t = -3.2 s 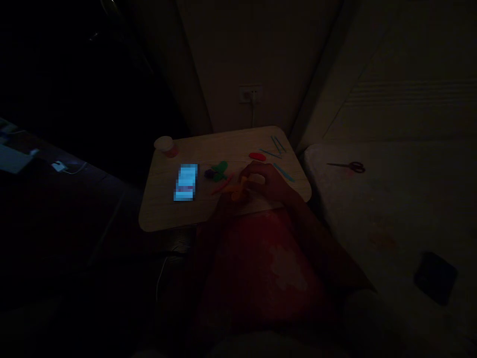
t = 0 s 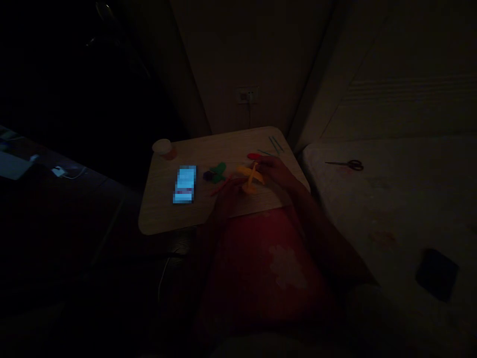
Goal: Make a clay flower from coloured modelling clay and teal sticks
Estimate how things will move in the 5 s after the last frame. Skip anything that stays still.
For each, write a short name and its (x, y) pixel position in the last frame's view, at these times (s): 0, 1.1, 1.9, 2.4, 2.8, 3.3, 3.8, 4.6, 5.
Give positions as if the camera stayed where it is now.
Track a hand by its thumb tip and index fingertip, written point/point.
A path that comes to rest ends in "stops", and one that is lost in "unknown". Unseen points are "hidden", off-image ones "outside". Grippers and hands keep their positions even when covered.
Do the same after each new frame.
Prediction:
left hand: (238, 186)/(242, 181) (234, 185)/(235, 185) (247, 192)/(248, 187) (249, 189)/(251, 187) (246, 190)/(249, 188) (246, 190)/(249, 188) (247, 188)/(248, 188) (249, 188)/(247, 181) (249, 187)/(246, 182)
right hand: (254, 167)/(252, 169) (265, 165)/(261, 164) (259, 189)/(256, 184) (257, 190)/(253, 186) (259, 190)/(253, 185) (257, 189)/(250, 184) stops

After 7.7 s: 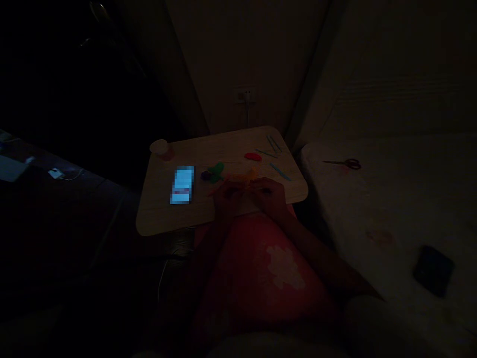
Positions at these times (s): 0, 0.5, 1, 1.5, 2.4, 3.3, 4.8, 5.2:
yellow-orange clay figure: (247, 178) (241, 179) (237, 185) (236, 184) (245, 185) (243, 182) (245, 187) (245, 183)
left hand: (246, 189)/(241, 189) (247, 189)/(246, 184) (240, 190)/(241, 184) (241, 186)/(242, 184) (242, 187)/(245, 188) (237, 190)/(232, 184) (248, 192)/(248, 187) (242, 191)/(245, 189)
right hand: (249, 189)/(250, 190) (250, 189)/(249, 187) (243, 199)/(245, 189) (243, 199)/(246, 193) (261, 178)/(257, 174) (252, 177)/(250, 175) (248, 184)/(243, 186) (257, 172)/(254, 169)

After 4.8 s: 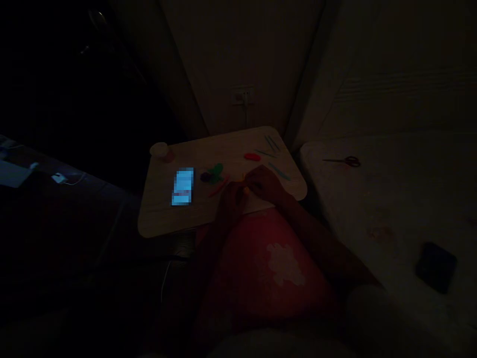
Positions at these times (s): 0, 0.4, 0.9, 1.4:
left hand: (247, 191)/(248, 187) (242, 191)/(244, 189) (231, 186)/(233, 184) (235, 177)/(234, 188)
right hand: (248, 184)/(243, 186) (256, 172)/(253, 169) (250, 156)/(252, 155) (235, 185)/(238, 183)

